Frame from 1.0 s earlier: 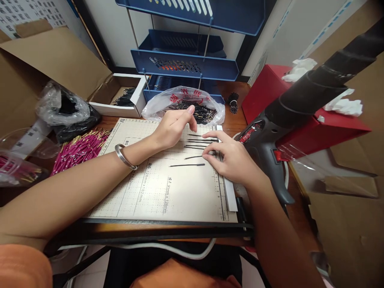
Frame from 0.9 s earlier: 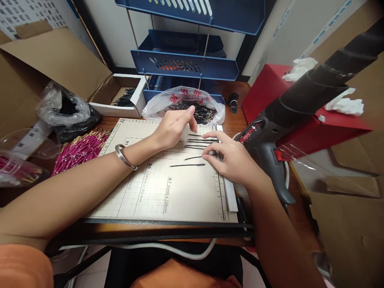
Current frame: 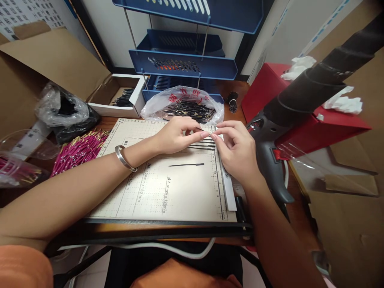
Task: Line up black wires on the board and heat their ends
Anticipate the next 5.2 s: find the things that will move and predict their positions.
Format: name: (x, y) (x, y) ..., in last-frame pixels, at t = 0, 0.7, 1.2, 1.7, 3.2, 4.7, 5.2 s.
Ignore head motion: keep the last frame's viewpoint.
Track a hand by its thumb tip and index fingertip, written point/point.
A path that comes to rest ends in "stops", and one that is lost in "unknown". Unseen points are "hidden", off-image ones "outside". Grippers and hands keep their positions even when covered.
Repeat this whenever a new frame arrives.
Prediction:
thin black wire: (209, 134) (205, 133) (204, 134) (205, 136) (201, 140) (198, 148) hidden
left hand: (212, 133)/(199, 142) (206, 124)/(195, 142) (207, 125)/(198, 142) (209, 126)/(197, 146) (208, 124)/(194, 147) (205, 120)/(197, 136) (206, 132)/(194, 138)
right hand: (215, 134)/(212, 136) (211, 138)/(207, 138) (209, 141)/(206, 141) (209, 142)/(207, 143) (207, 145)/(204, 148) (211, 146)/(210, 149) (216, 137)/(215, 140)

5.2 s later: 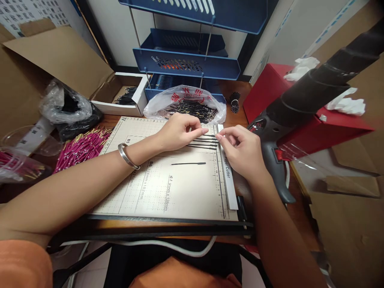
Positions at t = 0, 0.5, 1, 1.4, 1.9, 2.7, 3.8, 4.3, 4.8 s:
thin black wire: (211, 134) (210, 134) (209, 133) (198, 152) (198, 151) hidden hidden hidden hidden
left hand: (208, 131)/(196, 137) (211, 126)/(193, 136) (215, 126)/(196, 136) (203, 104)/(196, 125) (207, 120)/(199, 132) (212, 127)/(198, 134) (217, 126)/(198, 136) (215, 127)/(199, 134) (214, 130)/(201, 138)
right hand: (218, 136)/(217, 140) (217, 137)/(214, 139) (215, 138)/(212, 141) (208, 152)/(206, 155) (209, 151)/(208, 154) (219, 136)/(217, 137) (218, 137)/(215, 139) stops

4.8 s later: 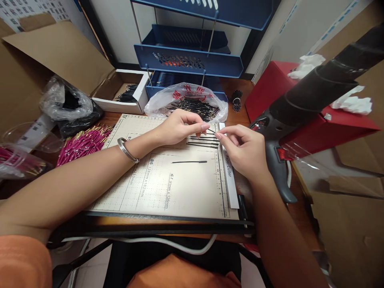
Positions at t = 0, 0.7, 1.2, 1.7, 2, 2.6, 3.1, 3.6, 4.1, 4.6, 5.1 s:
thin black wire: (190, 162) (190, 162) (190, 162) (210, 140) (210, 131) (211, 132) (209, 137) (197, 154) hidden hidden hidden
thin black wire: (212, 130) (199, 148) (200, 149) (200, 149) (200, 149) (200, 149) (200, 149) (200, 149) hidden hidden hidden
bunch of black wires: hidden hidden hidden hidden hidden hidden hidden (202, 141) (205, 140) (208, 139) (210, 143)
left hand: (216, 127)/(203, 136) (211, 110)/(204, 129) (212, 114)/(205, 131) (209, 105)/(204, 127) (214, 125)/(203, 132) (213, 132)/(206, 133) (213, 136)/(203, 139) (210, 124)/(204, 131) (205, 134)/(207, 131) (205, 140)/(208, 137) (207, 143)/(208, 142)
right hand: (218, 135)/(216, 137) (211, 149)/(210, 151) (205, 154)/(205, 155) (209, 143)/(209, 147) (219, 135)/(216, 137) (217, 135)/(214, 138) (215, 138)/(213, 141) (209, 156)/(209, 158) (217, 147)/(216, 150) (222, 136)/(216, 134) (219, 141)/(215, 143)

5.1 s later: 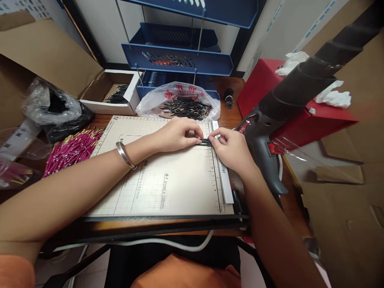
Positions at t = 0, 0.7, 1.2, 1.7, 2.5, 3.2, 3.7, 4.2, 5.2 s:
bunch of black wires: (204, 142) (206, 142) (205, 143) (205, 144) (204, 145) (208, 146) (209, 147) (206, 147) (211, 147)
left hand: (201, 141)/(202, 140) (202, 139)/(202, 142) (201, 139)/(202, 141) (202, 142)/(205, 143) (205, 148)/(203, 145) (204, 146)/(203, 145) (204, 145)/(206, 143) (207, 153)/(212, 146) (209, 157)/(213, 147)
right hand: (213, 139)/(209, 141) (214, 135)/(216, 125) (212, 136)/(214, 124) (207, 138)/(214, 124) (212, 142)/(212, 124) (218, 146)/(212, 140) unknown

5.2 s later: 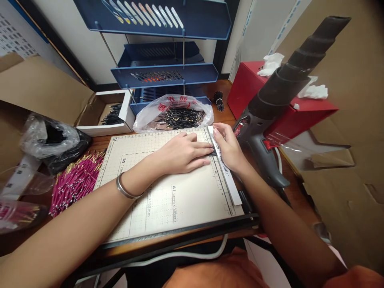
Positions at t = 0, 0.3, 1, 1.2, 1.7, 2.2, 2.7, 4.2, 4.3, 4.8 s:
bunch of black wires: (211, 153) (210, 152) (206, 153) (207, 153) (204, 154) (201, 155) stops
thin black wire: hidden hidden hidden hidden hidden (200, 143) (194, 137) stops
left hand: (211, 163)/(213, 152) (208, 153)/(209, 148) (208, 157)/(211, 151) (206, 155)/(210, 151) (201, 149)/(203, 148) (196, 144)/(199, 146) (191, 138)/(193, 137) (189, 136)/(189, 138) stops
right hand: (213, 128)/(213, 125) (211, 130)/(213, 126) (210, 132)/(212, 128) (209, 133)/(211, 128) (209, 132)/(211, 129) (208, 134)/(212, 129) (203, 128)/(206, 118) (199, 136)/(200, 119) stops

